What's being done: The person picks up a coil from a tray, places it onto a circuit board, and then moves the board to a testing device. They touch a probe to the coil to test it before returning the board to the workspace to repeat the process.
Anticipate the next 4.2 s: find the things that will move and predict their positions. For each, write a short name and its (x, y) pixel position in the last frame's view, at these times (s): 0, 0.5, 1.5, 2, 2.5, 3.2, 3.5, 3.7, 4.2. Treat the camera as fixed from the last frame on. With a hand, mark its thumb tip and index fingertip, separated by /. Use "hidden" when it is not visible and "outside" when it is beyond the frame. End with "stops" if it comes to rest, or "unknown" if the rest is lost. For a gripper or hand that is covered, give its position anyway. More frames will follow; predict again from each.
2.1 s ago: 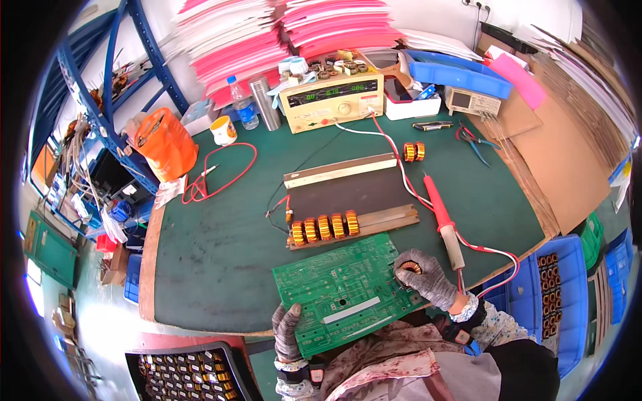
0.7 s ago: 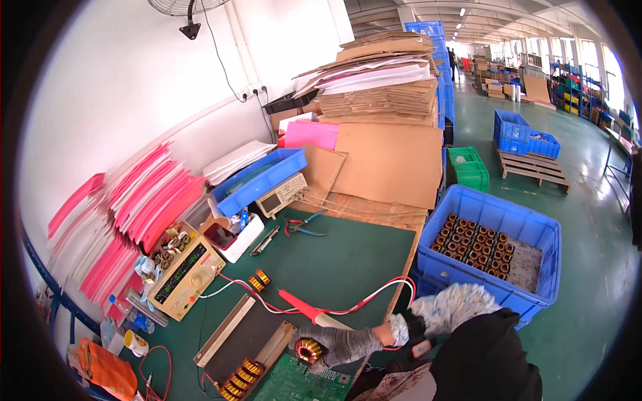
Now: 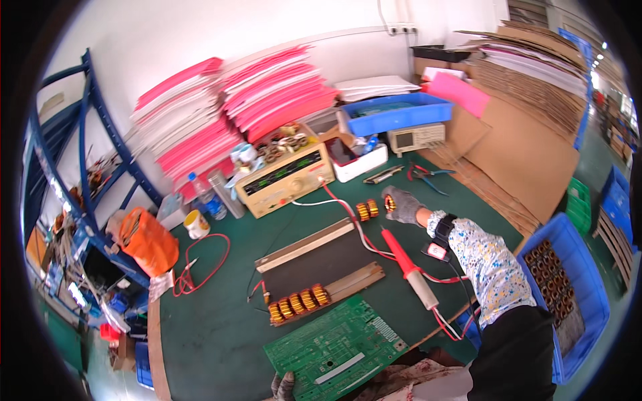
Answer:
green circuit board: (336, 351) (336, 353) (328, 359) stops
yellow copper-wound coil: (320, 295) (320, 295) (378, 323) (369, 342) (403, 205) (393, 202) stops
yellow copper-wound coil: (308, 300) (308, 300) (308, 300) (308, 300) (308, 300) (308, 300) (311, 298) (340, 299) (379, 322)
right hand: (387, 216)/(383, 196) (384, 211)/(376, 190) (373, 326)/(374, 320) (371, 351)/(361, 333) (399, 217)/(398, 195) (375, 227)/(370, 200) (319, 307)/(306, 285) (343, 313)/(334, 290) (371, 328)/(371, 323)

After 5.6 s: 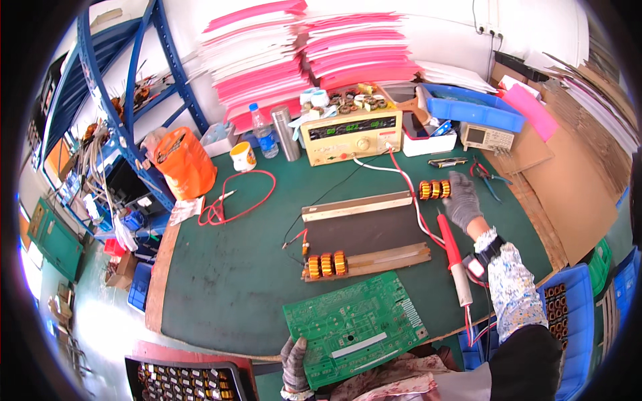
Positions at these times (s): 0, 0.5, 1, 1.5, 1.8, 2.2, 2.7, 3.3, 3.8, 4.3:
yellow copper-wound coil: (340, 263) (366, 271) (418, 305) (410, 318) (474, 194) stops
yellow copper-wound coil: (327, 265) (327, 265) (327, 265) (327, 265) (327, 265) (327, 265) (327, 265) (334, 264) (419, 305) (416, 306)
left hand: (303, 339)/(311, 328) (306, 340)/(313, 327) (305, 339)/(313, 326) (303, 339)/(313, 326) (300, 339)/(308, 328) (297, 345)/(295, 333) (303, 338)/(303, 326) (308, 338)/(314, 327) stops
right hand: (446, 203)/(450, 175) (363, 284)/(362, 263) (408, 306)/(410, 301) (406, 327)/(404, 303) (464, 203)/(472, 183) (470, 196)/(467, 177) (472, 194)/(471, 177) (333, 276)/(332, 252) (408, 306)/(410, 298) (407, 307)/(408, 302)

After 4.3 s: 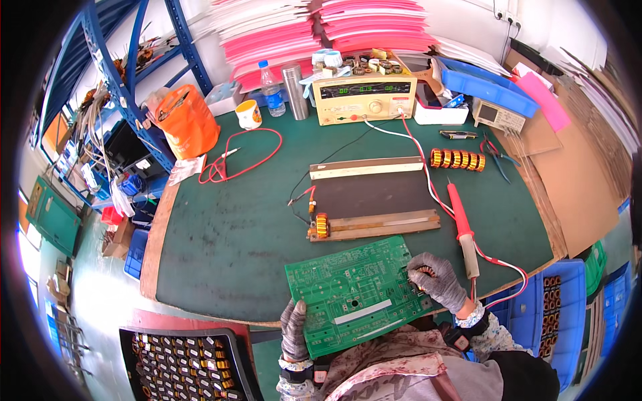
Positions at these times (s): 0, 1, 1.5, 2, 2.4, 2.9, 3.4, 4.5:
yellow copper-wound coil: (424, 273) (418, 287) (493, 170) (488, 164) stops
yellow copper-wound coil: (322, 226) (322, 226) (322, 226) (322, 226) (322, 226) (322, 226) (382, 255) (415, 278)
left hand: (301, 304)/(312, 292) (299, 303)/(312, 292) (293, 306)/(291, 295) (291, 304)/(291, 294) (291, 305)/(288, 296) (305, 301)/(312, 289) (299, 302)/(310, 288) (294, 302)/(309, 294)
right hand: (411, 275)/(413, 269) (407, 303)/(405, 275) (485, 178)/(491, 160) (481, 176)/(484, 158) (489, 182)/(494, 162) (361, 224)/(355, 199) (384, 252)/(378, 242) (409, 295)/(408, 264)

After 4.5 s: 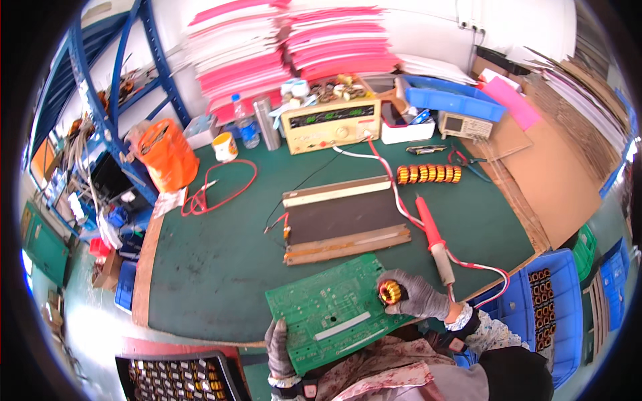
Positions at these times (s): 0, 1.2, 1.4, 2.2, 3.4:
yellow copper-wound coil: (390, 292) hidden hidden (460, 186) (460, 186)
left hand: (277, 324)/(292, 316) (288, 388)/(268, 370) outside outside outside
right hand: (387, 308)/(383, 279) (462, 182)/(456, 169) (420, 199)/(401, 177) (299, 397)/(274, 394) (326, 245)/(318, 222)

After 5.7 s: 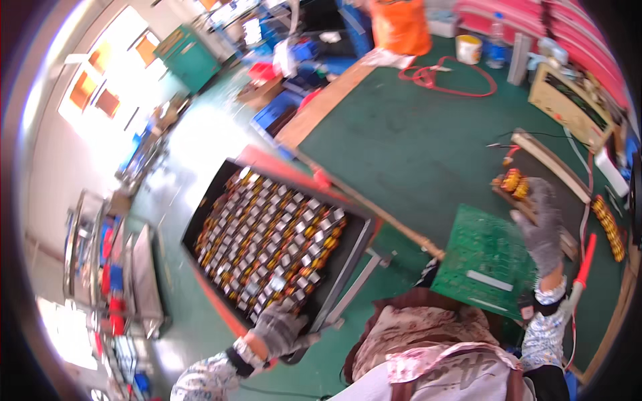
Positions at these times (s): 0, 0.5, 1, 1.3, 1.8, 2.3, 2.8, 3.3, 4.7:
yellow copper-wound coil: hidden (294, 345) (332, 330) (410, 310) (537, 204) (525, 193) stops
yellow copper-wound coil: hidden hidden hidden hidden hidden (329, 330) (497, 263) (548, 220) (537, 200)
left hand: (318, 344)/(301, 329) (309, 350)/(295, 338) (340, 347)/(336, 322) (317, 348)/(314, 330) (291, 337)/(286, 327) (333, 329)/(335, 314) (341, 261)/(337, 228) (332, 255)/(321, 221) (299, 229)/(289, 213)
right hand: (512, 213)/(524, 176) (485, 241)/(488, 210) (372, 345)/(346, 313) (412, 330)/(396, 307) (527, 212)/(538, 185) (481, 244)/(495, 204) (504, 263)/(492, 244) (533, 224)/(546, 204) (524, 222)/(544, 190)

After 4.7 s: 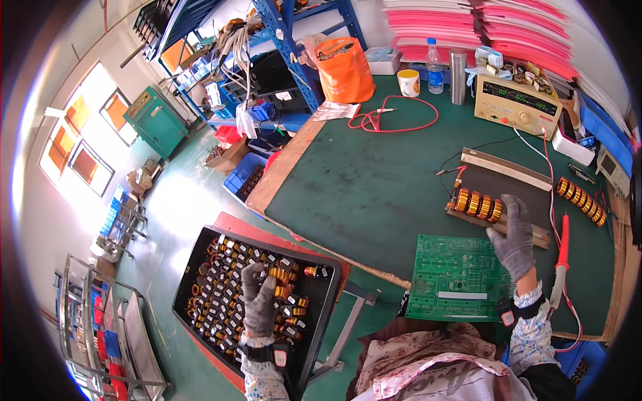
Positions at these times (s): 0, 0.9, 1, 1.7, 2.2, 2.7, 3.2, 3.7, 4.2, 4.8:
yellow copper-wound coil: (282, 275) (515, 244) (520, 235) (504, 216) stops
yellow copper-wound coil: (282, 292) (451, 278) (450, 273) (451, 274) (451, 280) (522, 227) (509, 219) (515, 218) stops
yellow copper-wound coil: hidden hidden hidden hidden hidden hidden hidden (298, 292) (327, 298) (370, 306)
left hand: (277, 283)/(266, 270) (451, 268)/(452, 253) (448, 268)/(448, 254) (446, 279)/(447, 258) (449, 289)/(451, 264) (440, 296)/(448, 275) (377, 337)/(377, 320) (300, 301)/(299, 281) (311, 282)/(312, 264) (360, 319)/(358, 308)
right hand: (490, 232)/(502, 198) (526, 229)/(504, 234) (524, 222)/(506, 227) (489, 231)/(501, 203) (487, 238)/(503, 211) (508, 233)/(515, 211) (501, 235)/(510, 201) (517, 227)/(527, 201) (522, 234)/(529, 211) (416, 327)/(402, 297)

